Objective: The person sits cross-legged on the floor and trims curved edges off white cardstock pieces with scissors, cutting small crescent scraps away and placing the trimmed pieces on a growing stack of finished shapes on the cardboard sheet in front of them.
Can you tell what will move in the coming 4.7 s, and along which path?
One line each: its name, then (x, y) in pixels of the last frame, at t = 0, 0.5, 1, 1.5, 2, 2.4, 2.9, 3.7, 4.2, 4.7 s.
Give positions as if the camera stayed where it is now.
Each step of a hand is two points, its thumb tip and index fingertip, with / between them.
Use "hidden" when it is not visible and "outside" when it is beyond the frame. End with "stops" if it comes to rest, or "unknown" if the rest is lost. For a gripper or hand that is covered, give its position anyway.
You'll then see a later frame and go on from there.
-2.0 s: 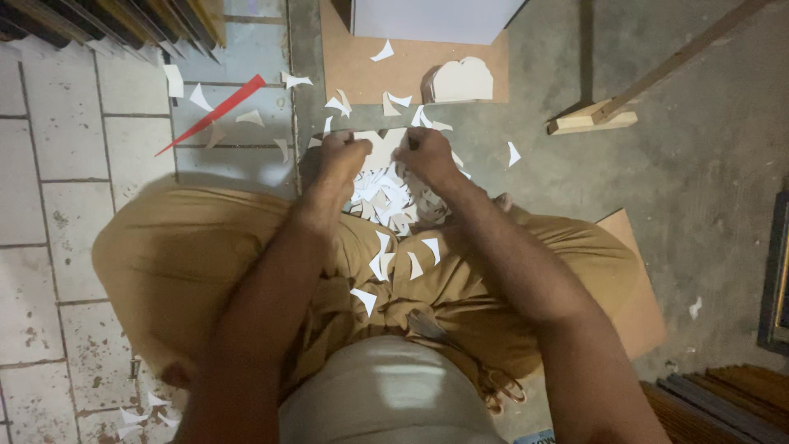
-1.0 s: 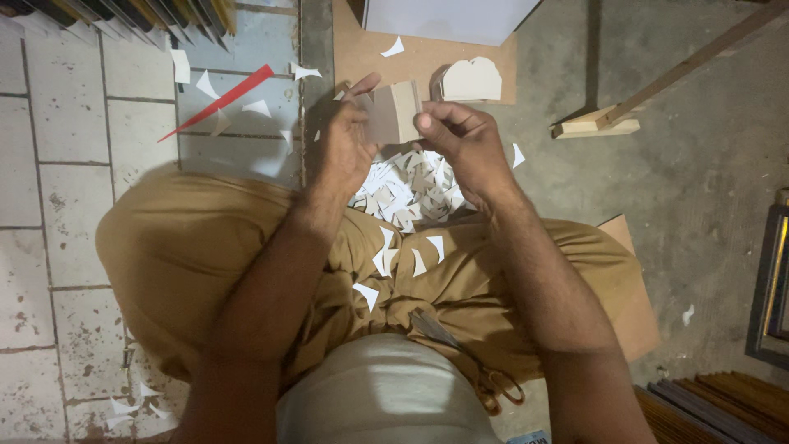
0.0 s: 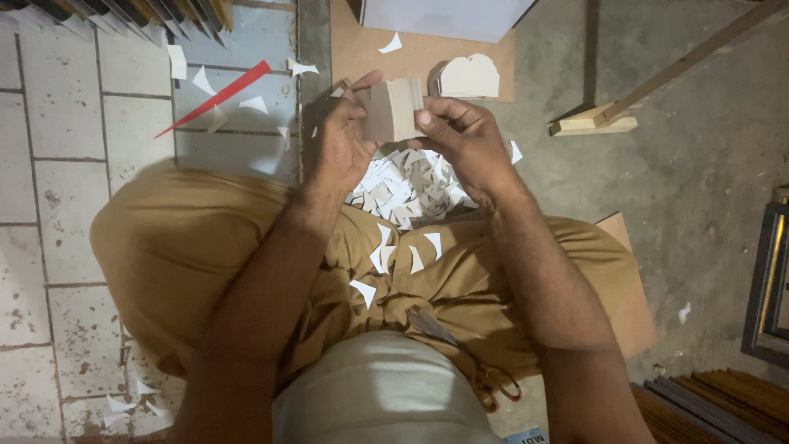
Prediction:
stack of notched cardstock blanks: (390, 111) (391, 120) (372, 133) (369, 133) stops
white notched cardstock piece: hidden hidden (445, 97) (396, 128) (393, 140) (392, 160) (455, 210) (451, 256) (440, 291) (427, 258)
left hand: (359, 104)/(381, 72) (367, 104)/(384, 66) (353, 125)/(347, 99) (376, 122)/(380, 92) (377, 137)/(384, 110) (384, 157)/(390, 136) (441, 208)/(446, 186) (464, 243)/(475, 233) (448, 295)/(423, 282) (436, 241)/(437, 240)
right hand: (423, 114)/(416, 107) (433, 121)/(424, 109) (478, 100)/(478, 105) (429, 132)/(416, 123) (410, 172)/(412, 110) (401, 194)/(405, 147) (450, 237)/(468, 208) (506, 359)/(518, 347) (478, 294)/(482, 279) (471, 394)/(479, 375)

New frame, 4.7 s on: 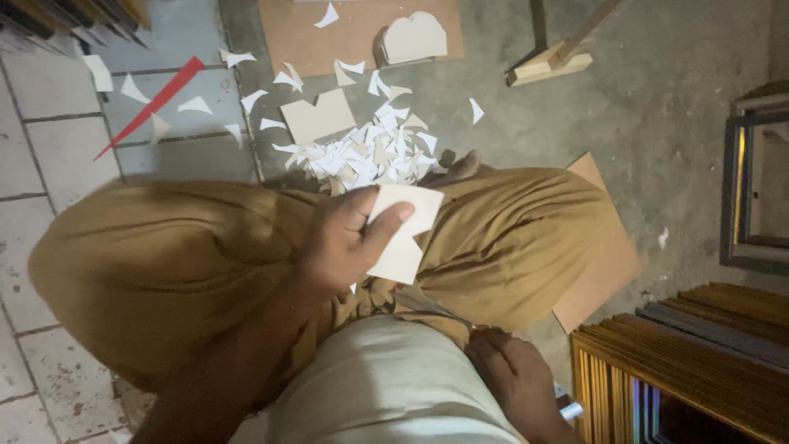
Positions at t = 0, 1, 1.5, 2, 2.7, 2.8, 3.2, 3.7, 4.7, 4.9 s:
large metal scissors: (461, 322) (458, 304) (443, 275) (452, 271) (449, 284) (449, 286) (440, 290) (461, 241) (444, 273) (450, 270)
white notched cardstock piece: (399, 233) (425, 257) (411, 252) (407, 273) (403, 299) (404, 305) (393, 291) (400, 263) (385, 222) (398, 227)
left hand: (406, 213)/(406, 212) (421, 232)/(409, 231) (414, 228)/(414, 221) (421, 245)/(396, 257) (427, 283)/(433, 285) (432, 283)/(440, 282) (414, 271)/(422, 276) (413, 276)/(417, 259) (415, 223)/(415, 206) (421, 238)/(428, 221)
right hand: (471, 357)/(475, 337) (447, 365)/(431, 289) (410, 316)/(403, 296) (437, 316)/(432, 302) (445, 333)/(448, 310) (447, 335)/(436, 304) (424, 329)/(426, 327) (428, 288)/(441, 285) (419, 310)/(414, 282) (426, 313)/(424, 288)

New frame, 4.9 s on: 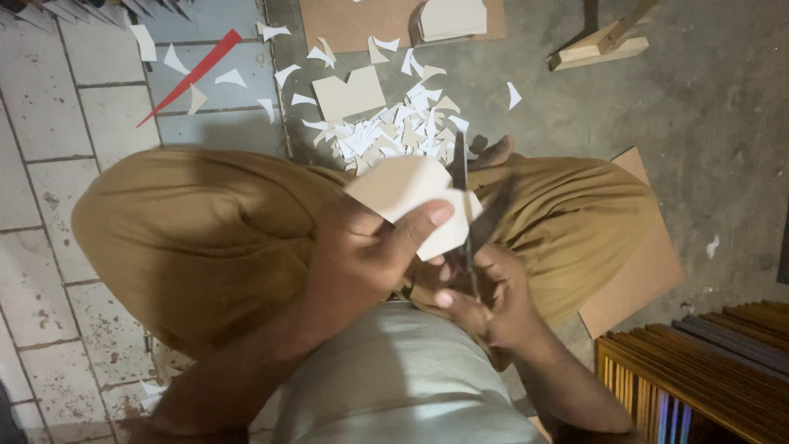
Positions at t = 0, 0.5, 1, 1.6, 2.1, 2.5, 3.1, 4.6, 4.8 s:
large metal scissors: (470, 257) (466, 262) (474, 283) (471, 291) stops
white notched cardstock piece: (417, 205) (418, 227) (414, 220) (418, 121) (457, 6) stops
left hand: (439, 216)/(448, 201) (440, 242)/(445, 233) (428, 237)/(442, 221) (412, 142)/(418, 135) (326, 54)/(316, 36) (323, 80)/(297, 57) (336, 84)/(309, 60) (335, 92)/(313, 69) (337, 89)/(313, 66)
right hand: (441, 298)/(441, 272) (456, 312)/(456, 286) (465, 336)/(481, 316) (484, 268)/(504, 250) (487, 4)/(486, 1) (462, 32)/(474, 23) (364, 111)/(376, 96) (364, 96)/(363, 77) (366, 86)/(365, 60)

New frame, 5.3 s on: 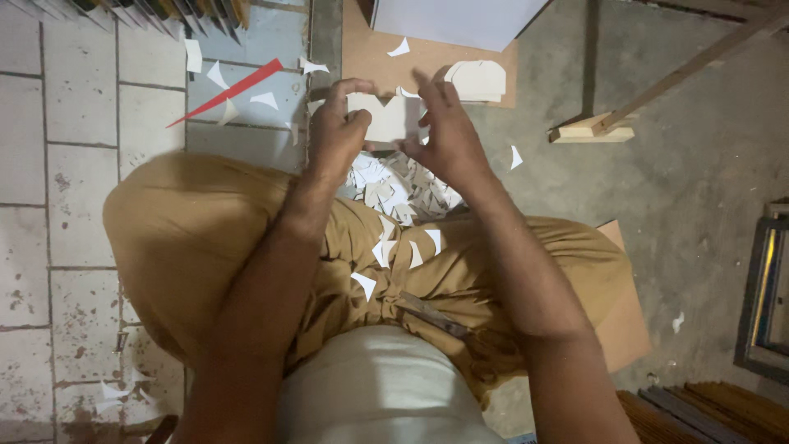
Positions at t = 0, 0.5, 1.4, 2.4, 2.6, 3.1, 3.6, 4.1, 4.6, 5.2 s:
large metal scissors: (462, 332) (462, 332) (453, 323) (493, 331) (473, 309) (472, 303) (477, 308) (496, 297) (498, 279) (472, 294)
white notched cardstock piece: (383, 120) (393, 130) (410, 176) (458, 266) (463, 277) (446, 278) (432, 309) (445, 272) (439, 238) (448, 230)
left hand: (370, 109)/(372, 80) (388, 128)/(395, 94) (406, 161)/(411, 156) (458, 242)/(456, 235) (464, 257)/(462, 247) (453, 259)/(441, 254) (454, 291)/(460, 292) (449, 259)/(456, 256) (443, 254)/(453, 249) (459, 248)/(461, 239)
right hand: (405, 143)/(418, 80) (398, 156)/(404, 110) (462, 323)/(474, 303) (463, 394)/(467, 355) (438, 368)/(432, 306) (440, 344)/(442, 318) (460, 360)/(470, 349) (455, 338)/(463, 309) (473, 336)/(457, 300) (431, 330)/(441, 300)

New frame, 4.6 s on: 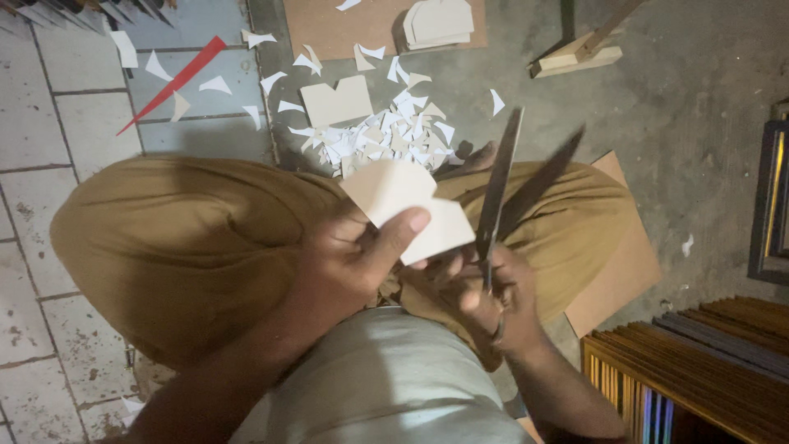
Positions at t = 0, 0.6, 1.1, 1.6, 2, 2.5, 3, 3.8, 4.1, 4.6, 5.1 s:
large metal scissors: (486, 241) (463, 258) (476, 259) (475, 273) (473, 312) (461, 301) stops
white notched cardstock piece: (409, 210) (412, 201) (422, 215) (427, 230) (331, 100) (393, 82) (441, 15) stops
left hand: (420, 224)/(431, 217) (434, 216)/(436, 206) (443, 226)/(451, 205) (436, 246)/(449, 227) (350, 117)/(355, 104) (393, 101)/(403, 101) (320, 72)/(313, 58) (332, 109)/(301, 96) (335, 109)/(304, 94) (335, 112)/(304, 101) (332, 94)/(313, 71)
right hand: (465, 304)/(447, 268) (426, 302)/(433, 269) (443, 309)/(432, 275) (450, 316)/(468, 309) (497, 345)/(504, 318) (484, 228)/(493, 207) (469, 10)/outside (354, 115)/(366, 96) (364, 118)/(371, 102) (360, 101)/(373, 75) (364, 87)/(368, 90)

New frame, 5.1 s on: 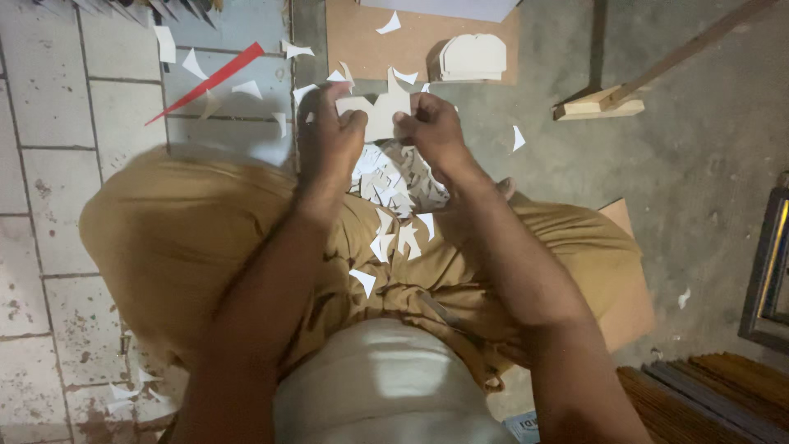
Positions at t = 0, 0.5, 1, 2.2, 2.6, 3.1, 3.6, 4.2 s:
large metal scissors: (459, 327) (459, 327) (459, 327) hidden hidden (448, 318) (451, 290) (450, 304)
white notched cardstock piece: (374, 117) (385, 135) (413, 152) (434, 174) (423, 222) (423, 281) (419, 276) (399, 310)
left hand: (361, 112)/(345, 87) (378, 131)/(379, 102) (394, 154)/(377, 119) (435, 159)/(434, 156) (422, 201)/(425, 186) (427, 254)/(426, 241) (431, 255)/(426, 238) (432, 284)/(429, 288)
right hand: (393, 109)/(396, 112) (389, 163)/(411, 106) (423, 174)/(436, 148) unknown

